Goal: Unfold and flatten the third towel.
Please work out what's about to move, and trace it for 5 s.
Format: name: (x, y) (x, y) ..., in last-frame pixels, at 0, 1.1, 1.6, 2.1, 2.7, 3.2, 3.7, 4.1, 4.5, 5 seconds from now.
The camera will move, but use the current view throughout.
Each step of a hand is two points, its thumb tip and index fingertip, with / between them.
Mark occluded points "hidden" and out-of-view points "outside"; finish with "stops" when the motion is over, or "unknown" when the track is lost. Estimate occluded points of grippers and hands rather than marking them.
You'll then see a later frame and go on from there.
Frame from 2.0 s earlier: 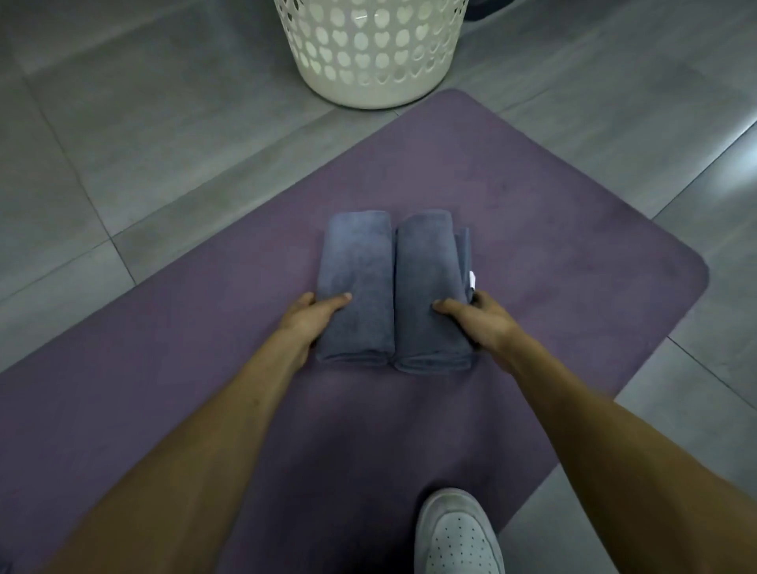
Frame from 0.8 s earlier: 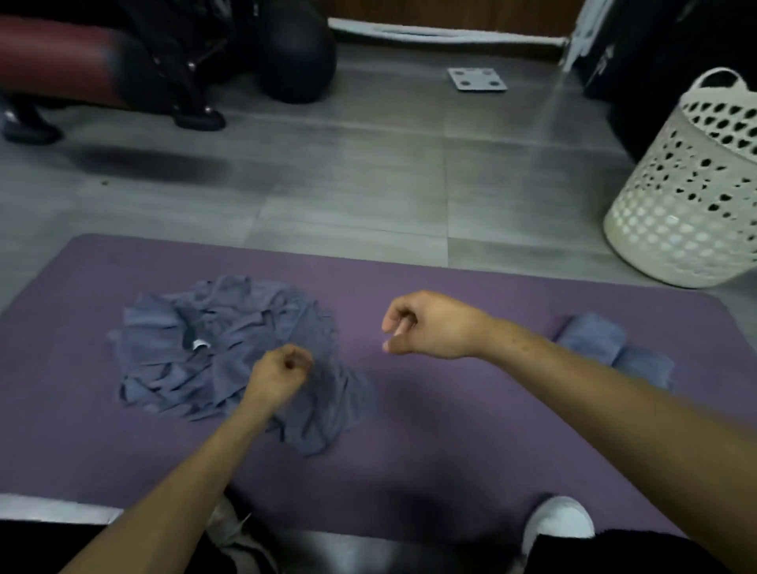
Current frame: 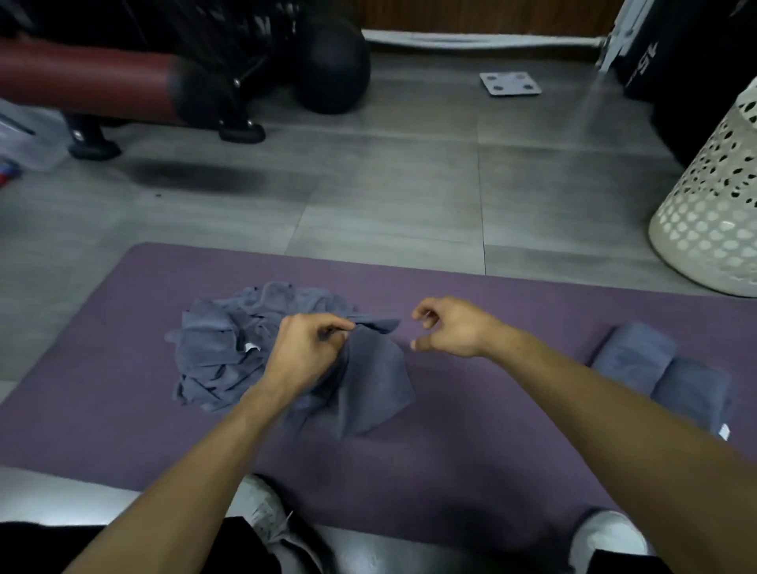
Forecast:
gray towel with white logo: (361, 379) (474, 357) (494, 401) (461, 403) (466, 417) (447, 402) (451, 391) (436, 431) (441, 442) (492, 365)
left hand: (339, 330)/(349, 325) (468, 246)/(505, 237) (490, 286)/(496, 271) (469, 321)/(488, 274) (475, 334)/(505, 279) (430, 285)/(445, 271) (395, 333)/(414, 285) (377, 431)/(363, 426) (362, 437)/(360, 438) (371, 185)/(370, 184)
right hand: (408, 343)/(413, 320) (514, 326)/(521, 282) (522, 278)/(506, 284) (499, 317)/(508, 332) (495, 311)/(485, 316) (456, 345)/(476, 342) (557, 335)/(541, 342) (519, 448)/(515, 463) (536, 443)/(523, 451) outside/(747, 227)

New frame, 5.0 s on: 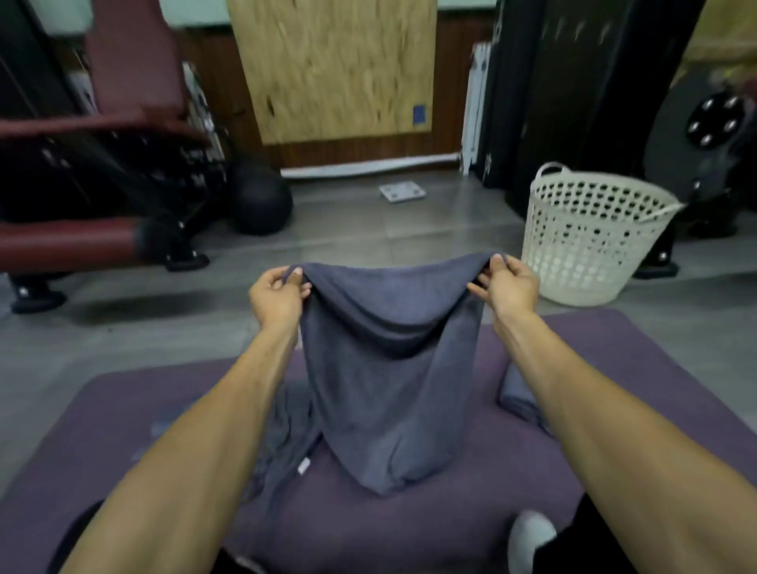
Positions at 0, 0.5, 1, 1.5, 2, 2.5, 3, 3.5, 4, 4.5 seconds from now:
gray towel with white logo: (393, 361) (372, 236) (403, 150) (390, 189) (372, 146) (405, 382) (403, 432) (397, 401) (393, 410) (390, 404)
left hand: (298, 272)/(297, 272) outside outside outside outside (304, 260)/(306, 261) (339, 364)/(337, 363) (356, 347)/(354, 349) (343, 355)/(338, 357) (335, 348)/(334, 348)
right hand: (493, 257)/(484, 256) outside outside outside outside (499, 223)/(486, 233) (455, 345)/(458, 363) (409, 336)/(406, 340) (392, 366)/(389, 369) (393, 365)/(389, 367)

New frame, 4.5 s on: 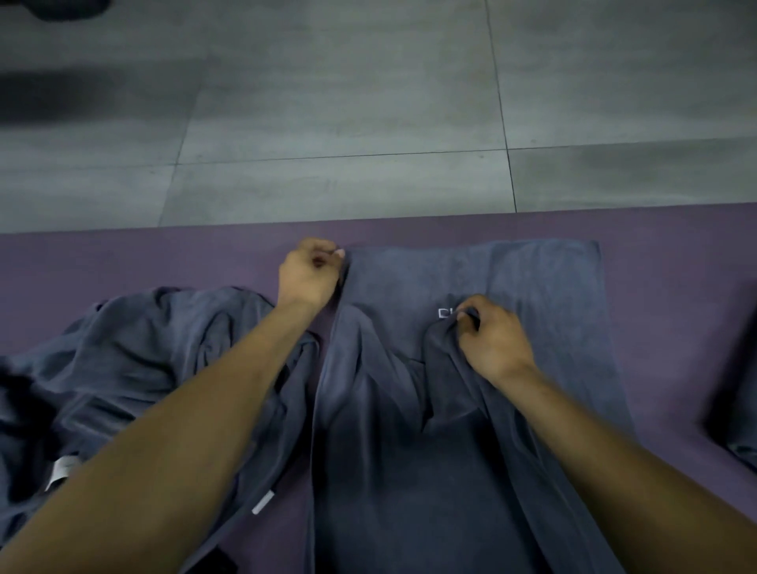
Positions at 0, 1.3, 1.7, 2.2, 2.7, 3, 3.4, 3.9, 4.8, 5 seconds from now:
gray towel with white logo: (450, 408) (446, 404) (447, 397) (451, 396) (447, 393) (450, 394) (446, 393) (489, 395) (519, 397) (518, 399)
left hand: (338, 255)/(336, 256) (347, 258)/(344, 262) (340, 263)/(342, 253) (332, 261)/(336, 251) (346, 256)/(345, 259) (343, 255)/(338, 248) (342, 257)/(341, 261) (444, 263)/(445, 257) (476, 264)/(475, 255) (475, 264)/(475, 256)
right hand: (467, 313)/(457, 315) (453, 281)/(443, 285) (455, 282)/(447, 288) (454, 282)/(444, 285) (454, 283)/(443, 286) (450, 283)/(440, 284) (450, 283)/(440, 286) (540, 264)/(537, 264) (586, 240)/(596, 239) (586, 241)/(597, 240)

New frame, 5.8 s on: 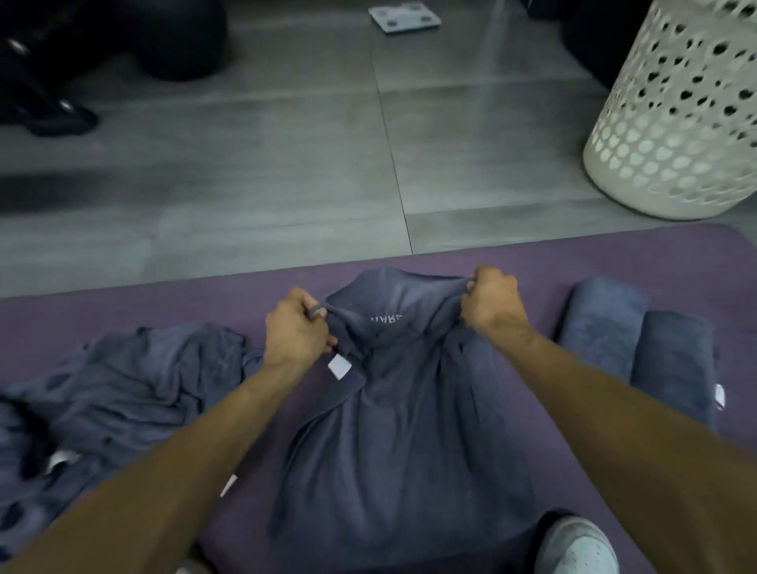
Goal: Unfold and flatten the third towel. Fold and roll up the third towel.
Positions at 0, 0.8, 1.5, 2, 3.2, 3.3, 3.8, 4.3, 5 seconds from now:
gray towel with white logo: (408, 420) (412, 444) (400, 460) (387, 199) (397, 465) (397, 465) (397, 465) (399, 450) (400, 466)
left hand: (316, 310)/(318, 316) outside outside/(28, 323) outside/(17, 196) outside outside (380, 561)/(387, 557) outside outside

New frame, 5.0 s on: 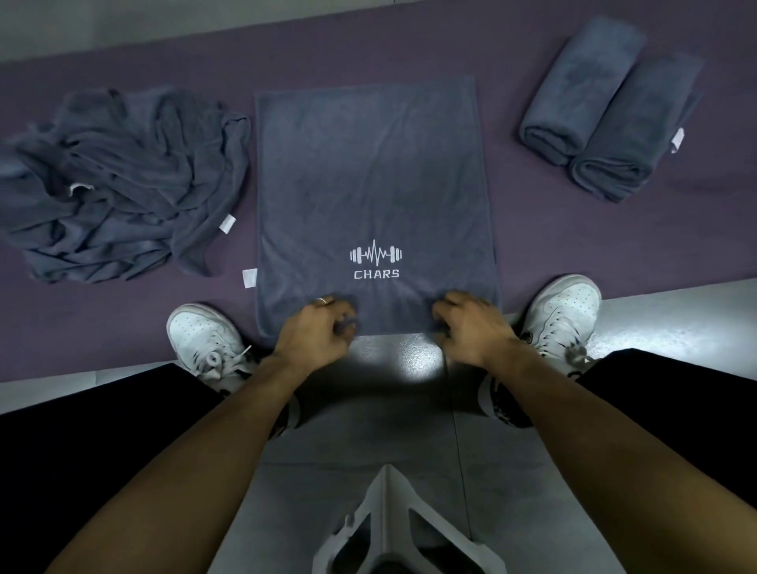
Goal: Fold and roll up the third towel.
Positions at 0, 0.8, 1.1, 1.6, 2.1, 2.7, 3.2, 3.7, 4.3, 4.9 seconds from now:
gray towel with white logo: (375, 207) (379, 217) (377, 206) (380, 199) (373, 201) (370, 208) (376, 210) (373, 209) (373, 242) (367, 253)
left hand: (351, 325)/(352, 317) (380, 112)/(378, 98) (392, 121)/(384, 96) (383, 121)/(372, 96) (294, 120)/(276, 95) (336, 179)/(332, 153) (305, 312)/(305, 302) (277, 322)/(255, 308) (240, 347)/(262, 334) (222, 315)/(229, 306)
right hand: (435, 329)/(436, 312) (473, 86)/(477, 88) (464, 89)/(472, 88) (448, 77)/(450, 75) (359, 123)/(362, 102) (400, 180)/(405, 176) (466, 303)/(472, 294) (478, 309)/(499, 295) (518, 326)/(502, 313) (529, 292)/(530, 293)

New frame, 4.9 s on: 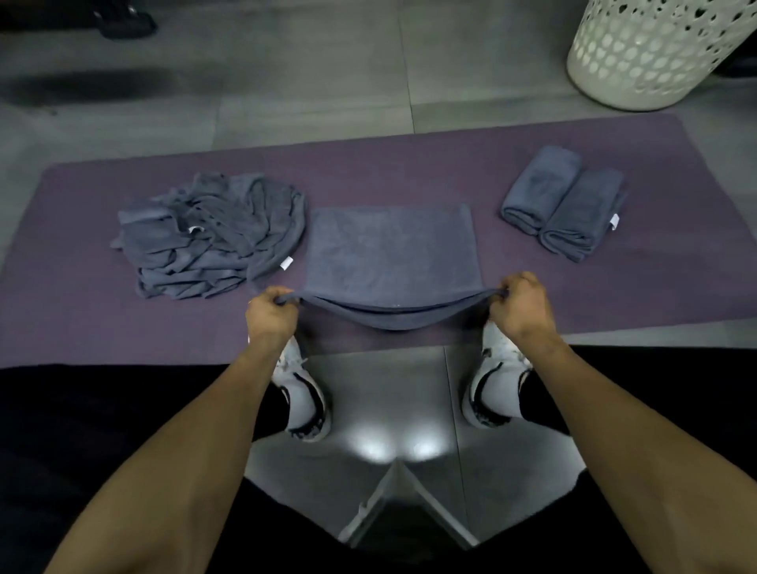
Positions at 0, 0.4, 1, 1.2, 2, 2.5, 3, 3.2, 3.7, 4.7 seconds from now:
gray towel with white logo: (393, 267) (394, 243) (392, 250) (393, 251) (392, 251) (397, 249) (410, 245) (408, 242) (422, 192) (414, 50)
left hand: (292, 302)/(297, 297) (311, 217)/(311, 223) (341, 216)/(338, 216) (337, 209)/(337, 209) (395, 221)/(391, 206) (419, 218)/(417, 199) (462, 211)/(465, 208) (451, 202)/(458, 195) (409, 138)/(414, 128) (355, 57)/(361, 39)
right hand: (501, 297)/(503, 299) (476, 213)/(476, 219) (427, 214)/(435, 208) (433, 205)/(438, 203) (437, 208)/(446, 203) (458, 217)/(473, 216) (462, 227)/(468, 224) (457, 232)/(464, 237) (467, 166)/(485, 175) (478, 33)/(469, 42)

